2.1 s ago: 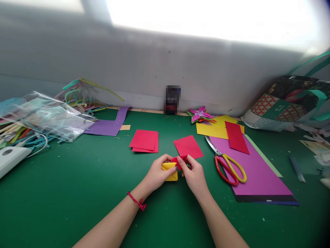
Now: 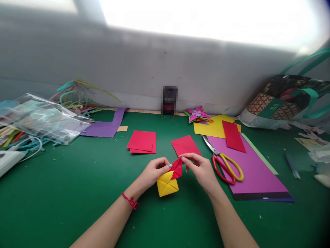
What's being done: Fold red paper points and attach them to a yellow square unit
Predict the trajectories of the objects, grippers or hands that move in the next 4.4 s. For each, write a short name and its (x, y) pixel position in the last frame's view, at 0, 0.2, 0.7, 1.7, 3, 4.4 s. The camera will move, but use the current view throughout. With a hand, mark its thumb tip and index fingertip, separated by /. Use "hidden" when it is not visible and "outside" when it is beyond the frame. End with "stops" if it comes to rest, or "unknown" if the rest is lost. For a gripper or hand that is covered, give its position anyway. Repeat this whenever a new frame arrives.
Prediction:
yellow folded paper square: (168, 184) (167, 183) (168, 181) (169, 182) (169, 175) (184, 187)
red folded paper point: (177, 168) (177, 168) (176, 166) (178, 168) (170, 154) (173, 170)
left hand: (173, 165)/(169, 170) (173, 165)/(170, 171) (172, 164)/(169, 170) (173, 166)/(173, 173) (169, 158)/(165, 166) (167, 157)/(167, 172)
right hand: (185, 158)/(181, 157) (185, 158)/(181, 158) (184, 157)/(180, 158) (183, 157)/(181, 163) (174, 162)/(174, 167) (175, 173)/(175, 175)

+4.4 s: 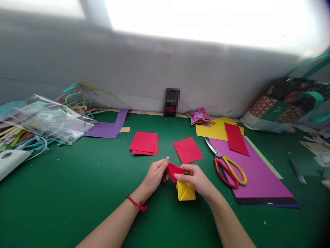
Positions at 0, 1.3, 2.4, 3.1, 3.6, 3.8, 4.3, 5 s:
yellow folded paper square: (186, 189) (179, 175) (179, 175) (171, 167) (173, 171) (173, 172) (172, 172) (170, 176)
red folded paper point: (175, 172) (166, 163) (164, 165) (174, 151) (178, 154) (178, 154) (178, 155) (177, 161)
left hand: (169, 159)/(169, 174) (171, 161)/(171, 168) (174, 163)/(171, 171) (171, 159)/(172, 164) (172, 161)/(172, 166) (173, 162)/(173, 168) stops
right hand: (178, 175)/(177, 177) (176, 171)/(177, 165) (176, 172)/(176, 167) (182, 160)/(179, 166) (181, 161)/(182, 164) (181, 161)/(182, 165) (179, 162)/(182, 169) (180, 163)/(184, 173)

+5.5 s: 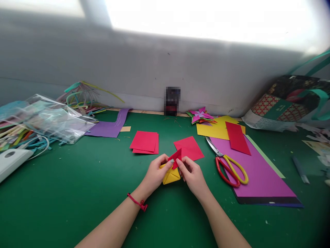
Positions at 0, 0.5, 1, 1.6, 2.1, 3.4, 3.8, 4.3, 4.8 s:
yellow folded paper square: (171, 174) (169, 173) (172, 173) (171, 172) (170, 171) (171, 171) (173, 172) (178, 177) (177, 178)
left hand: (173, 161)/(171, 167) (171, 160)/(168, 167) (173, 160)/(169, 167) (171, 160)/(168, 166) (173, 159)/(171, 164) (166, 155)/(173, 159) (172, 159)/(172, 161) stops
right hand: (179, 162)/(181, 170) (173, 166)/(178, 172) (181, 162)/(181, 165) (178, 164)/(179, 169) (179, 162)/(179, 167) (180, 162)/(179, 164) (176, 166)/(176, 163) (176, 167)/(178, 172) (176, 167)/(177, 173)

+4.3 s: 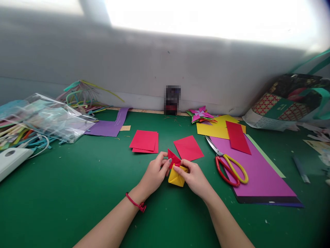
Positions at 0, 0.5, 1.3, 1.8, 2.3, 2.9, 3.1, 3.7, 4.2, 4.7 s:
yellow folded paper square: (177, 176) (176, 177) (175, 177) (176, 182) (170, 169) (169, 171) (169, 173) (171, 183) (171, 186) (170, 187)
red folded paper point: (173, 158) (172, 160) (171, 158) (176, 164) (179, 158) (177, 157) (178, 159) (178, 165) (177, 167) (177, 168)
left hand: (171, 161)/(172, 161) (171, 159)/(173, 163) (171, 158)/(172, 160) (173, 160)/(173, 164) (175, 161)/(174, 164) (175, 164)/(172, 169) (176, 165)/(171, 170) (178, 173)/(182, 172) (178, 173)/(181, 175) (178, 174)/(181, 176)
right hand: (175, 166)/(178, 171) (175, 167)/(177, 172) (174, 166)/(175, 170) (181, 159)/(180, 168) (184, 157)/(182, 163) (181, 160)/(182, 168) (181, 162)/(184, 172) (182, 166)/(186, 177) (181, 169)/(185, 180) (181, 171)/(182, 180)

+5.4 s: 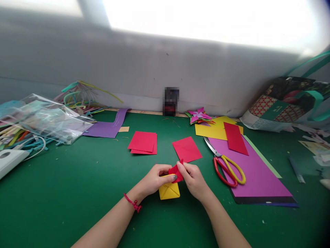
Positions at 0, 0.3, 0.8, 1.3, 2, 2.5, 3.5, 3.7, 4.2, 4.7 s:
yellow folded paper square: (169, 188) (171, 189) (169, 185) (172, 189) (169, 177) (169, 173) (172, 168) stops
red folded paper point: (176, 172) (178, 172) (177, 172) (180, 176) (172, 160) (171, 156) (180, 152) (180, 151) (178, 150) (181, 152)
left hand: (178, 177)/(176, 180) (179, 174)/(176, 180) (175, 167)/(170, 180) (177, 171)/(166, 180) (169, 160)/(172, 170) (168, 157)/(169, 167) (172, 162)/(172, 169) (172, 161)/(173, 167) (171, 159)/(173, 165) (174, 163)/(174, 171)
right hand: (179, 165)/(186, 177) (180, 162)/(185, 173) (178, 163)/(181, 174) (182, 161)/(185, 175) (179, 160)/(180, 170) (176, 162)/(177, 165) (183, 159)/(184, 166) (182, 159)/(181, 162) (179, 161)/(175, 163) (179, 161)/(177, 159)

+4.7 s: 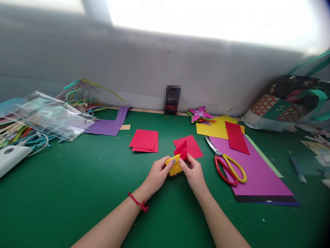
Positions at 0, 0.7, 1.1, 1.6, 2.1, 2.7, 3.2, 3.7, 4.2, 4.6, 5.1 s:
red folded paper point: (182, 150) (182, 150) (179, 150) (175, 149) (174, 149) (177, 148) (178, 151) (177, 151) (177, 151) (177, 150) (174, 150)
left hand: (175, 161)/(175, 169) (174, 160)/(173, 168) (173, 159)/(170, 169) (175, 160)/(175, 168) (174, 161)/(174, 168) (174, 159)/(174, 163) (171, 159)/(169, 169) (171, 159)/(168, 169) (172, 159)/(171, 168) (171, 158)/(168, 168) (172, 158)/(173, 163)
right hand: (180, 159)/(178, 157) (180, 158)/(178, 161) (178, 160)/(177, 164) (181, 157)/(175, 158) (180, 157)/(175, 158) (181, 158)/(177, 158) (181, 158)/(183, 161) (179, 158)/(183, 162) (179, 159)/(183, 163) (177, 160)/(179, 161) (180, 159)/(178, 160)

